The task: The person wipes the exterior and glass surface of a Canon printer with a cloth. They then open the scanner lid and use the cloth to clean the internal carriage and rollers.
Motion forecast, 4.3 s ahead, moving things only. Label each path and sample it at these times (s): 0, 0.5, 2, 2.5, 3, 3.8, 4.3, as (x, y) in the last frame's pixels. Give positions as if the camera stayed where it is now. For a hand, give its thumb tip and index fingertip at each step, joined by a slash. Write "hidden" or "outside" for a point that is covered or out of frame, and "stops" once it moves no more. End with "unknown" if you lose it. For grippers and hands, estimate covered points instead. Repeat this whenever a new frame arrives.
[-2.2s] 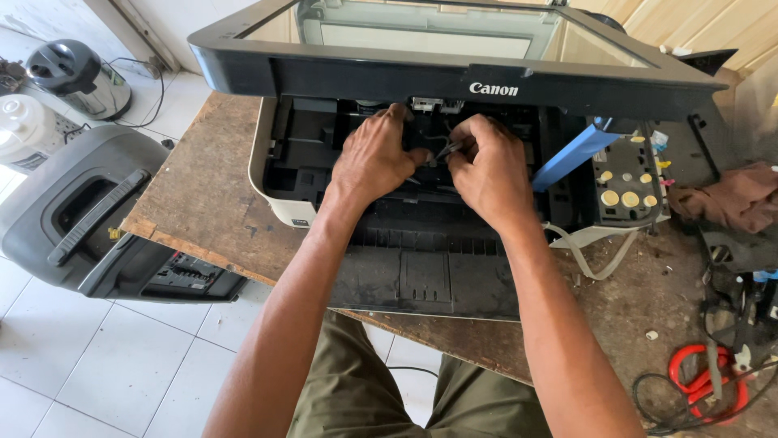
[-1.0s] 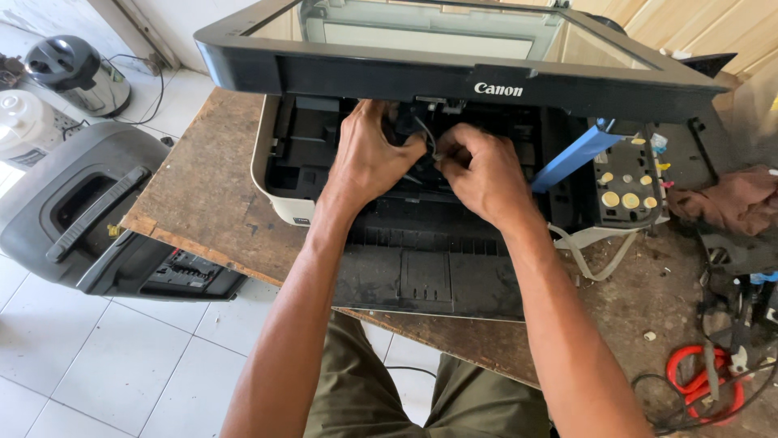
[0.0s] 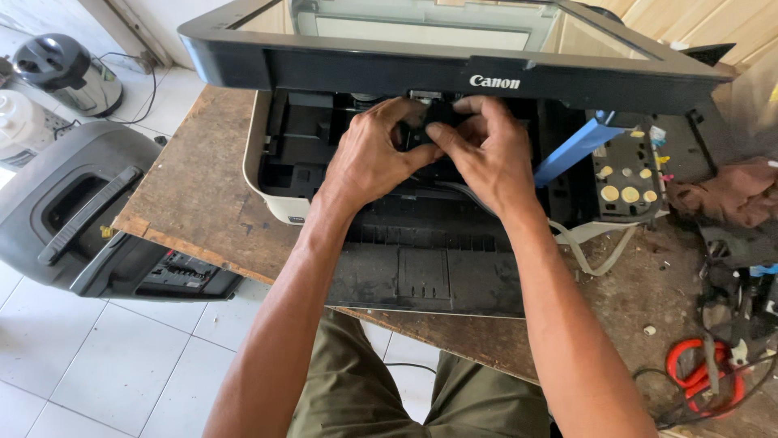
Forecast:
black ink cartridge: (407, 134) (389, 126) (405, 131) (410, 131) (415, 130) (417, 131) hidden
black ink cartridge: (440, 116) (456, 120) (460, 128) (460, 129) (461, 133) (453, 129) (455, 126)
left hand: (440, 151)/(427, 112) (401, 130)/(403, 108) (420, 154)/(412, 128) (415, 150)/(417, 126) (408, 139)/(406, 134) (410, 144)/(416, 133) (414, 144)/(418, 138)
right hand: (432, 128)/(455, 109) (442, 133)/(466, 109) (447, 137)/(468, 120) (445, 144)/(467, 119) (446, 149)/(461, 121) (450, 144)/(444, 123) (453, 134)/(449, 116)

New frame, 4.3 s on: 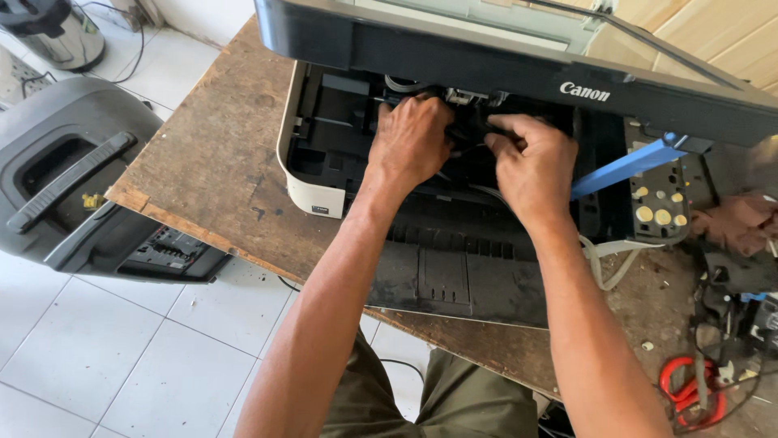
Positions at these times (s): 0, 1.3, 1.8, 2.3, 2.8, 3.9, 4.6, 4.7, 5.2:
left hand: (443, 142)/(446, 136) (456, 147)/(457, 134) (453, 153)/(451, 134) (442, 144)/(451, 143) (441, 144)/(456, 146) (463, 143)/(460, 133) (451, 148)/(459, 127) (452, 147)/(460, 126) (450, 152)/(469, 125)
right hand: (486, 136)/(484, 118) (489, 151)/(493, 141) (487, 154)/(486, 141) (500, 154)/(495, 141) (484, 157)/(475, 123) (479, 157)/(475, 142) (488, 152)/(485, 145) (483, 151)/(480, 140) (492, 153)/(481, 140)

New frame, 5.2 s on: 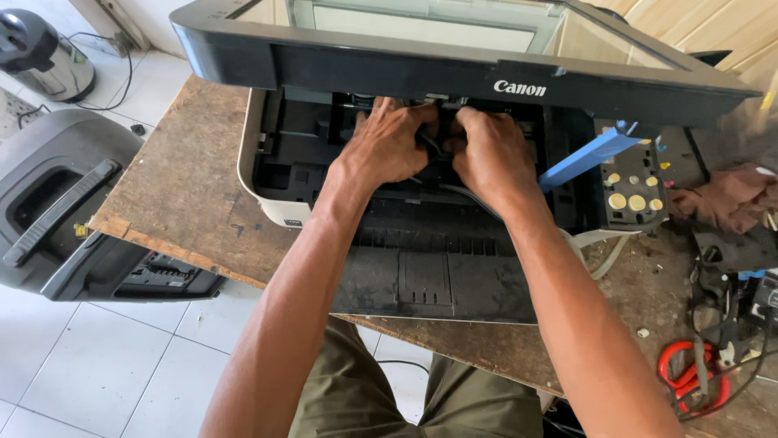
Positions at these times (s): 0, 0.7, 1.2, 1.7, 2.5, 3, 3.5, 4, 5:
black ink cartridge: (453, 130) (452, 128) (465, 116) (454, 127) stops
left hand: (422, 152)/(440, 123) (429, 147)/(433, 125) (418, 147)/(403, 112) (425, 153)/(410, 105) (416, 145)/(400, 103) (421, 144)/(421, 152) (423, 145)/(421, 138) (426, 148)/(425, 134) (419, 144)/(416, 106)
right hand: (463, 149)/(451, 137) (460, 144)/(449, 143) (477, 120)/(489, 91) (464, 142)/(449, 133) (469, 158)/(453, 151) (473, 140)/(452, 135) (471, 143)/(456, 136) (463, 136)/(457, 121) (449, 152)/(457, 108)

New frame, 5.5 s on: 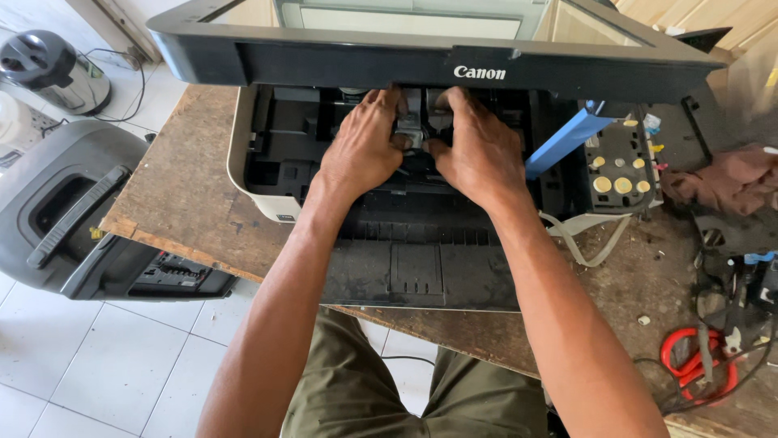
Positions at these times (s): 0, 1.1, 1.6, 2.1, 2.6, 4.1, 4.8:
left hand: (406, 142)/(403, 112) (404, 143)/(408, 127) (393, 139)/(413, 140) (398, 136)/(416, 128) (397, 136)/(410, 111) (429, 139)/(426, 111) (434, 139)/(421, 132)
right hand: (432, 145)/(439, 104) (426, 149)/(440, 103) (433, 151)/(438, 108) (433, 145)/(441, 104) (450, 127)/(446, 82) (453, 121)/(445, 111) (456, 117)/(449, 108)

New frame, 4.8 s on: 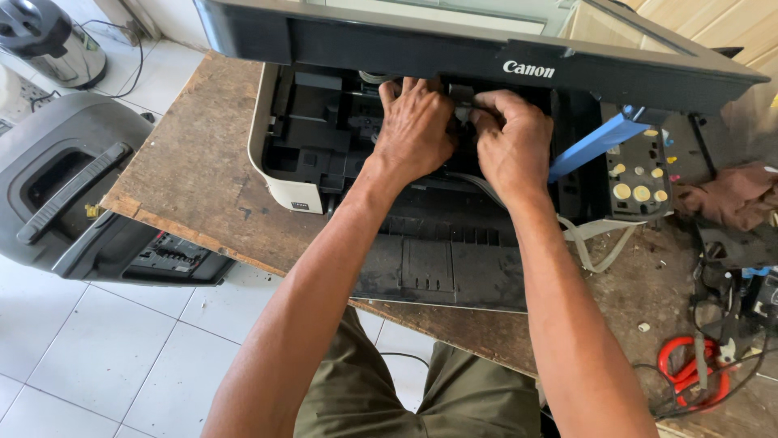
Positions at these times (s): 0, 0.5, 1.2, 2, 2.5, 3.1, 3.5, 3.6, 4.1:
left hand: (451, 134)/(438, 126) (450, 122)/(440, 124) (450, 132)/(443, 123) (439, 119)/(436, 113) (443, 127)/(449, 105) (445, 131)/(444, 84) (441, 152)/(450, 135) (438, 149)/(445, 134) (434, 152)/(448, 130)
right hand: (477, 113)/(471, 104) (475, 114)/(469, 104) (479, 107)/(473, 97) (472, 125)/(467, 119) (484, 140)/(465, 132) (477, 140)/(461, 134) (472, 123)/(464, 113) (480, 118)/(474, 101) (489, 120)/(468, 112)

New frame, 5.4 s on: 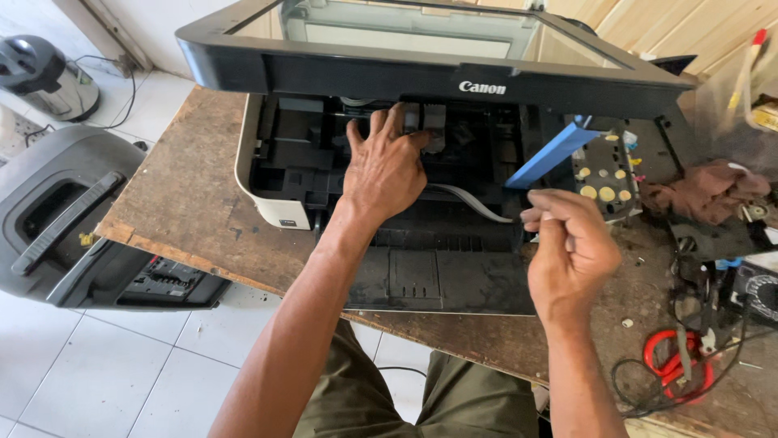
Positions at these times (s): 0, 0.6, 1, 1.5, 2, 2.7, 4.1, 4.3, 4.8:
grey ink tube ribbon: (523, 220) (474, 201) (474, 201) (474, 201) (546, 229) stops
left hand: (413, 161)/(427, 144) (411, 157)/(424, 132) (409, 154)/(425, 121) (410, 149)/(432, 110) (420, 160)/(430, 123) (421, 151)/(431, 128) (416, 151)/(431, 123) (417, 156)/(431, 131) (416, 159)/(428, 140)
right hand: (554, 204)/(530, 196) (461, 135)/(462, 133) (462, 135)/(466, 132) (478, 100)/(476, 94) (456, 140)/(449, 130) (460, 142)/(458, 134) (457, 144)/(453, 137) (454, 143)/(456, 127) (446, 148)/(442, 130)

